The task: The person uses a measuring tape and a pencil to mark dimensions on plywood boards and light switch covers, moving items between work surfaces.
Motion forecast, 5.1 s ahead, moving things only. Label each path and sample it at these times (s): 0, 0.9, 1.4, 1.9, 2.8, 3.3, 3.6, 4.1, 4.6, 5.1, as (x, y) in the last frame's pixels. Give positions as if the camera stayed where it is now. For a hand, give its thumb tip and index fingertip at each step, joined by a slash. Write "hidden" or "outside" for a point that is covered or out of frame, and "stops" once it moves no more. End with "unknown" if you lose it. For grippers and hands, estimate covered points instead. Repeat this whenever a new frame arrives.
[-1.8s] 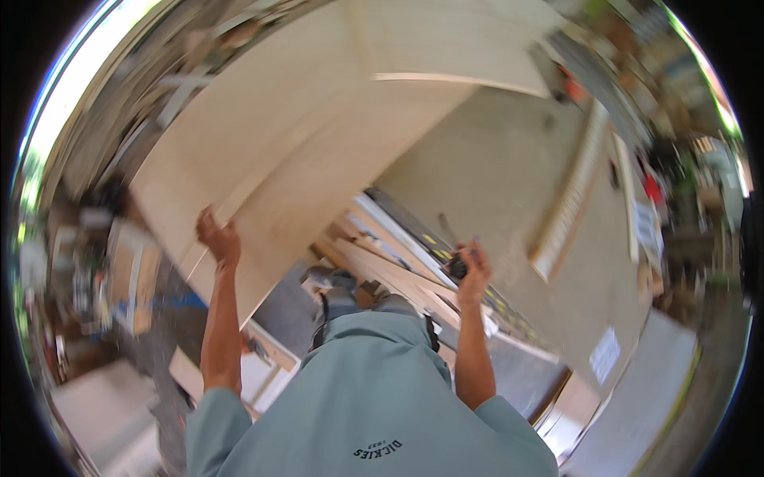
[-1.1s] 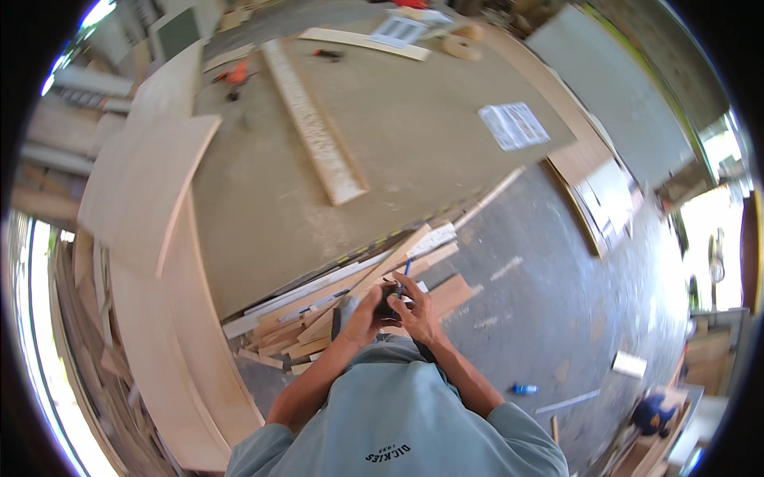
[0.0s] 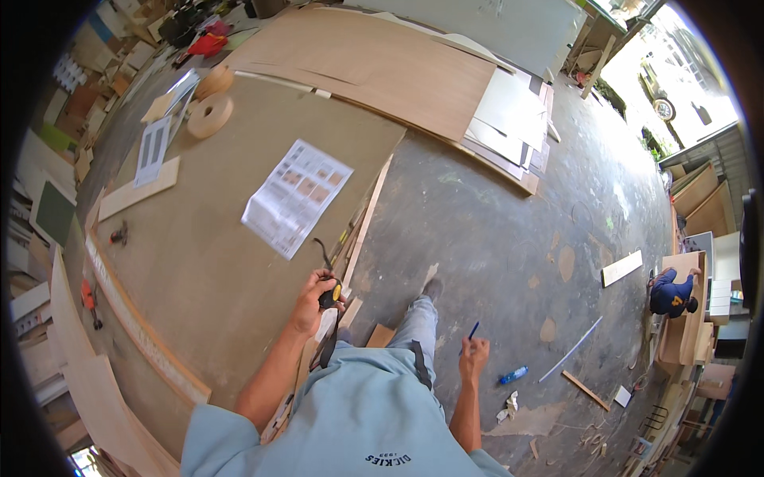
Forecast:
black and yellow tape measure: (330, 295) (415, 118) (363, 49) (263, 50) (156, 89) (132, 123) (132, 180) (149, 244) (156, 239) (150, 223)
left hand: (329, 282)/(331, 276) (410, 107)/(410, 113) (355, 42)/(357, 48) (255, 50)/(253, 56) (151, 87)/(152, 96) (128, 123)/(130, 130) (125, 184)/(133, 188) (144, 249)/(152, 248) (151, 248)/(160, 244) (145, 231)/(155, 221)
right hand: (467, 337)/(472, 338) (518, 193)/(514, 198) (468, 83)/(468, 93) (301, 16)/(301, 20) (248, 53)/(249, 54) (114, 92)/(111, 100) (82, 85)/(80, 87) (54, 125)/(53, 127) (65, 219)/(66, 224) (74, 257)/(76, 261)

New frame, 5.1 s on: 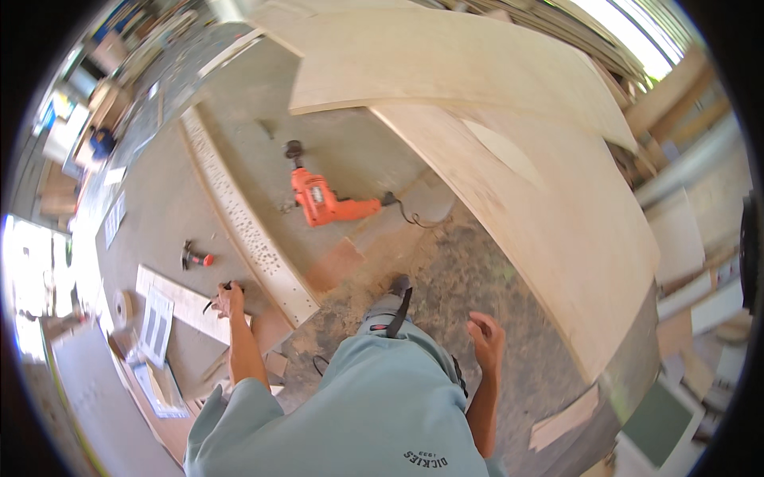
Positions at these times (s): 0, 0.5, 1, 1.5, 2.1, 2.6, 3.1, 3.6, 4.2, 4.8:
black and yellow tape measure: (229, 290) (225, 271) (465, 255) (547, 313) (568, 327) (573, 360) (564, 344) (556, 329) stops
left hand: (236, 282)/(221, 287) (212, 251)/(223, 249) (475, 225)/(484, 246) (555, 324)/(547, 312) (568, 335)/(570, 321) (571, 367)/(570, 355) (572, 350)/(565, 342) (560, 336)/(556, 328) stops
right hand: (471, 324)/(472, 315) (397, 259)/(400, 235) (584, 373)/(583, 365) (575, 362)/(569, 351) (574, 363)/(566, 351) (580, 369)/(582, 361) (578, 370)/(576, 371) (571, 366)/(570, 368) (574, 367)/(571, 368) (540, 396)/(535, 397)

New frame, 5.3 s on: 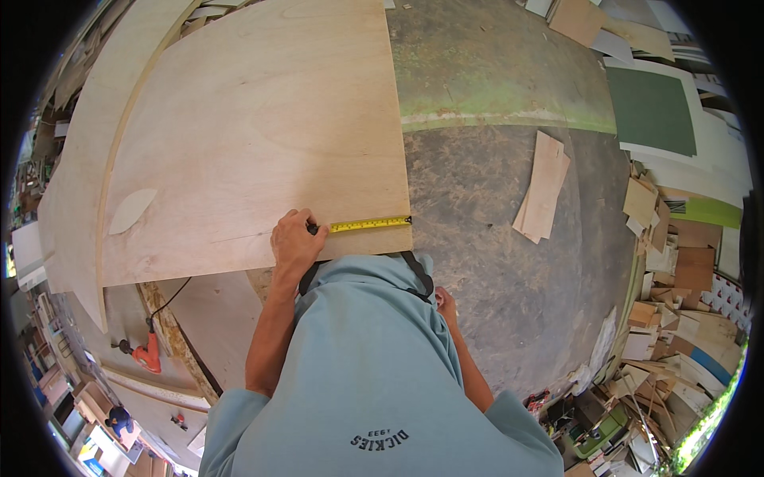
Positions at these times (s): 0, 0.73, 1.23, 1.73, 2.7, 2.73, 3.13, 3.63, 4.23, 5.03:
black and yellow tape measure: (313, 228) (311, 227) (313, 226) (315, 226) (316, 226) (316, 226) (315, 226) (314, 224) (313, 226) (291, 218)
blue pen: hidden (460, 289) (441, 226) (406, 208) (400, 215) (400, 215) (400, 215) (400, 213) (472, 233) hidden
left hand: (325, 227)/(312, 227) (325, 227)/(312, 227) (325, 226)/(312, 226) (326, 226)/(314, 226) (327, 225)/(314, 224) (327, 226)/(314, 225) (327, 226)/(314, 226) (326, 225)/(314, 225) (326, 225)/(315, 224) (307, 212)/(299, 213)
right hand: (420, 298)/(422, 292) (475, 275)/(482, 269) (430, 214)/(428, 196) (382, 209)/(379, 204) (379, 218)/(377, 216) (379, 218)/(377, 216) (378, 218)/(377, 215) (378, 216)/(376, 215) (457, 232)/(464, 225) (427, 331)/(422, 332)

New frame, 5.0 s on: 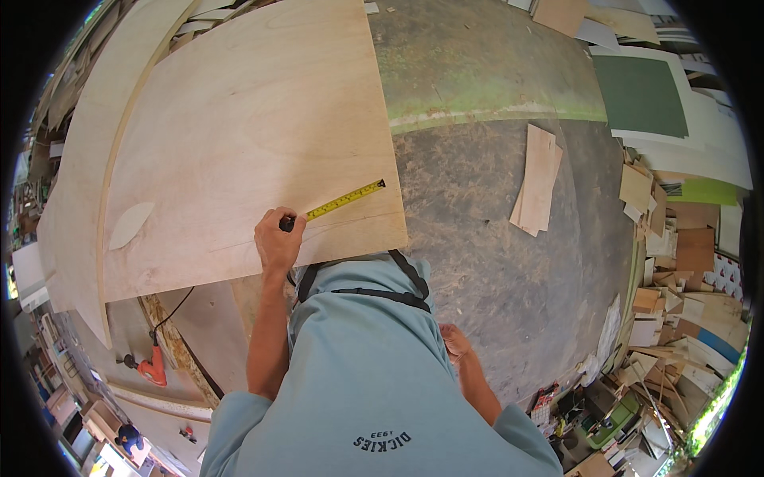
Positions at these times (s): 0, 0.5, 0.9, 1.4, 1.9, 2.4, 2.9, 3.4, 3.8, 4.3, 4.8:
black and yellow tape measure: (288, 223) (293, 236) (311, 232) (323, 230) (323, 229) (330, 229) (320, 229) (333, 236) (365, 243) (345, 399) (423, 447)
left hand: (303, 216)/(295, 218) (305, 233)/(299, 233) (320, 229)/(313, 231) (330, 226)/(322, 228) (332, 227)/(322, 228) (339, 227)/(326, 227) (332, 228)/(317, 230) (342, 229)/(334, 229) (376, 242)/(373, 241) (341, 399)/(338, 395) (416, 452)/(417, 446)
right hand: (429, 330)/(424, 331) (418, 324)/(413, 325) (435, 231)/(434, 230) (404, 215)/(407, 214) (404, 212)/(406, 211) (414, 209)/(416, 209) (417, 209)/(417, 210) (425, 209)/(426, 209) (393, 229)/(395, 223) (324, 329)/(328, 325) (345, 399)/(345, 397)

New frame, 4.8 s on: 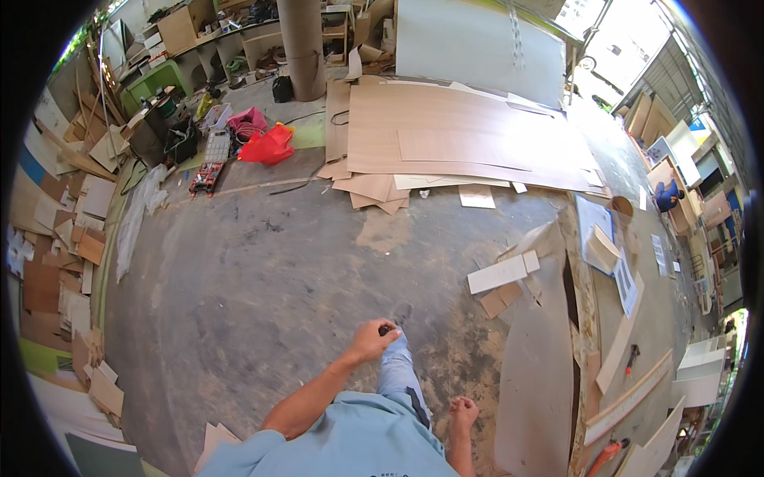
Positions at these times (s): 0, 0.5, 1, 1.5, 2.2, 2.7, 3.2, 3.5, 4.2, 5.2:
black and yellow tape measure: (386, 330) hidden hidden hidden hidden hidden hidden hidden (324, 7) hidden
left hand: (399, 332)/(394, 329) (274, 294)/(270, 299) (263, 222)/(261, 231) (270, 122)/(268, 126) (277, 90)/(278, 92) (295, 63)/(295, 65) (320, 49)/(320, 51) (322, 40)/(321, 43) (327, 6)/(326, 7) (339, 14)/(334, 10)
right hand: (459, 398)/(458, 397) (412, 223)/(413, 226) (363, 158)/(366, 158) (373, 114)/(375, 116) (332, 21)/(332, 22) (332, 3)/(331, 4) (330, 14)/(332, 9) (327, 13)/(329, 12) (330, 13)/(329, 11) (340, 12)/(339, 10)

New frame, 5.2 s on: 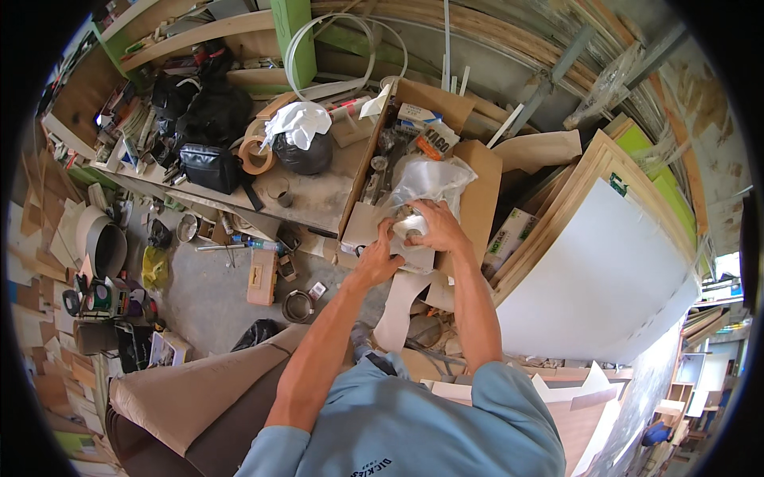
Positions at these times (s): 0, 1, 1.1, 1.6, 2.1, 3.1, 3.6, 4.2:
black and yellow tape measure: hidden hidden (390, 227) (379, 222) hidden hidden (361, 233) outside
plastic-wrapped white socket cover: (411, 228) (432, 309) (426, 325) (424, 345) (428, 341) (435, 354) (430, 336) hidden
plastic-wrapped white socket cover: (425, 180) (425, 180) (425, 180) (425, 180) (425, 180) (429, 193) (363, 186) outside
left hand: (400, 258)/(390, 218) (400, 214)/(398, 213) (401, 214)/(400, 210) (405, 229)/(402, 220) (396, 216)/(391, 212) (385, 223)/(403, 195) (377, 218)/(364, 172) outside
right hand: (408, 242)/(410, 207) (456, 318)/(443, 302) (452, 331)/(438, 315) (444, 356)/(435, 339) (444, 356)/(441, 338) (442, 367)/(442, 355) (449, 347)/(438, 330) (355, 319)/(357, 316)

